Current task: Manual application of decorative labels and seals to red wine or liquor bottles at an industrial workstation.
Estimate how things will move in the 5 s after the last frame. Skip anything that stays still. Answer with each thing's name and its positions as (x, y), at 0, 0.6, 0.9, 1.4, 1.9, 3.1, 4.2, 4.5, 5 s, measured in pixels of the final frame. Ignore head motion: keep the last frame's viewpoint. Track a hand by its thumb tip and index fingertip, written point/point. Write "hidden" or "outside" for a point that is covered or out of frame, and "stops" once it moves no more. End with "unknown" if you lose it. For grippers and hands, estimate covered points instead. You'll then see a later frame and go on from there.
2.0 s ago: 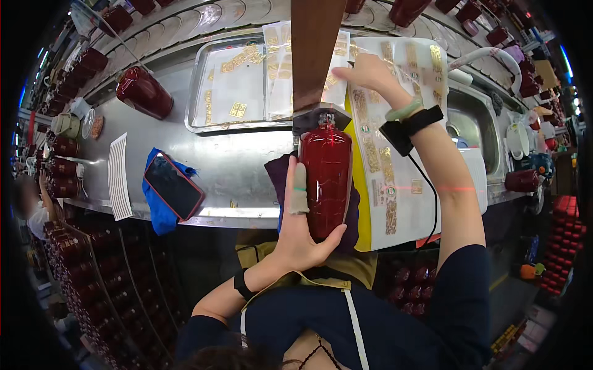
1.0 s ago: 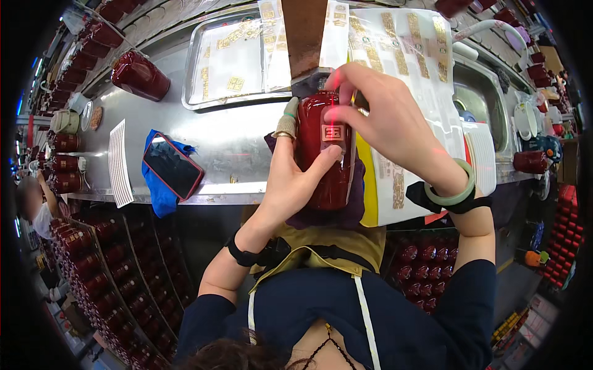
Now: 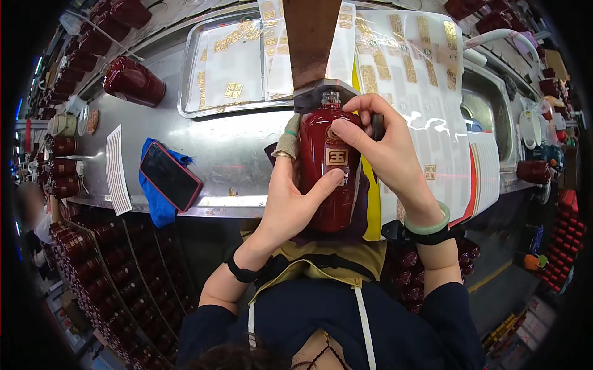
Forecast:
small dark squeegee card: (378, 126) (383, 127) (380, 157) (380, 158) (385, 126) (335, 144) (422, 182) (464, 153) (487, 142)
left hand: (340, 171)/(309, 122) (335, 166)/(306, 119) (328, 152)/(302, 113) (328, 152)/(302, 115) (340, 159)/(307, 115) (323, 163)/(298, 120) (328, 224)/(335, 157) (316, 249)/(323, 174) (282, 223)/(264, 130)
right hand: (332, 127)/(344, 114) (342, 124)/(349, 110) (343, 152)/(356, 118) (341, 155)/(358, 119) (376, 122)/(382, 92) (366, 164)/(351, 154) (398, 173)/(410, 161) (444, 150)/(455, 151) (469, 145)/(476, 142)

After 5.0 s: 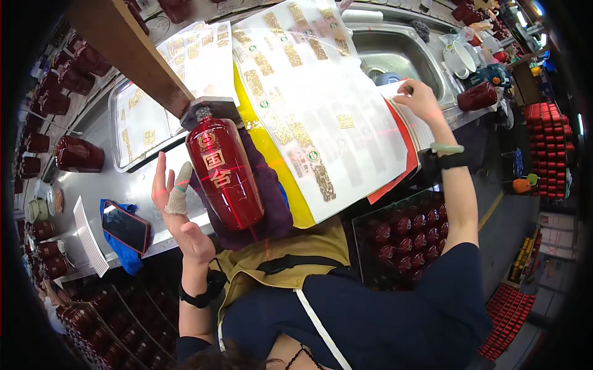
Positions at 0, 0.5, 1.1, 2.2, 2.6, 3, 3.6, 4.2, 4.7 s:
gold band decal with green seal: hidden hidden hidden hidden hidden (344, 34) (347, 48) (354, 74) (218, 182)
small dark squeegee card: (409, 90) (406, 84) hidden hidden (381, 51) hidden hidden hidden (299, 178)
left hand: (184, 229)/(167, 161) (197, 231)/(189, 168) (201, 233)/(189, 174) (189, 225)/(181, 170) (188, 221)/(183, 167) (191, 217)/(186, 164) (203, 217)/(188, 167) (222, 214)/(189, 168) (161, 178)/(210, 138)
right hand: (390, 100)/(398, 95) (391, 90)/(390, 80) (335, 46)/(348, 55) (379, 43)/(375, 42) (368, 35)/(360, 33) (349, 45)/(353, 47) (398, 67)/(404, 68) (353, 51)/(360, 68) (197, 156)/(208, 145)

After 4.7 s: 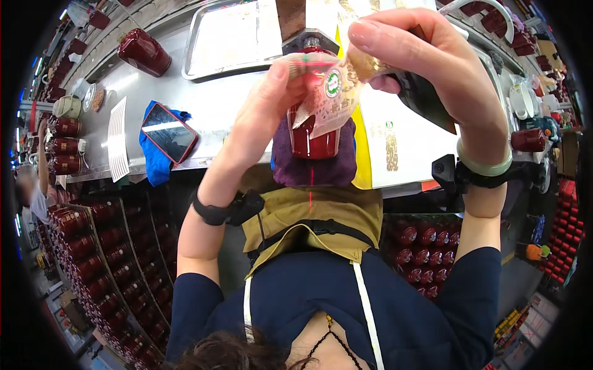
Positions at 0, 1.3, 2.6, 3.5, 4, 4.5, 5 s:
red glass liquor bottle: (314, 116) (314, 116) (314, 116) (314, 116) (314, 116) (314, 116) (315, 100)
gold band decal with green seal: (334, 88) (321, 127) (322, 125) (322, 126) (321, 127) (324, 128) (326, 126)
small dark squeegee card: (426, 100) (371, 158) (368, 157) (368, 157) (366, 157) (372, 161) (364, 142)
left hand: (274, 63)/(324, 59) (291, 126)/(284, 100) (291, 124)/(285, 104) (293, 124)/(285, 103) (292, 125)/(284, 104) (296, 124)/(287, 104) (291, 120)/(285, 104)
right hand: (354, 42)/(345, 50) (346, 125)/(347, 128) (344, 125)/(342, 128) (343, 123)/(343, 129) (342, 123)/(341, 128) (345, 125)/(349, 121) (323, 172)/(351, 97)

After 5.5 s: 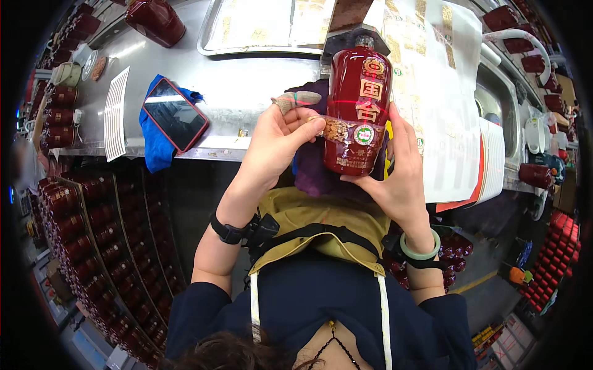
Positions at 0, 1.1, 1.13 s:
gold Chinese-character logo decal: (371, 90) (338, 83) (337, 82)
gold band decal with green seal: (361, 135) (346, 130) (346, 129)
left hand: (320, 121)/(314, 102) (347, 173)/(329, 104) (347, 174)/(328, 103)
right hand: (347, 173)/(392, 105) (374, 136)/(384, 106) (374, 134)/(381, 107)

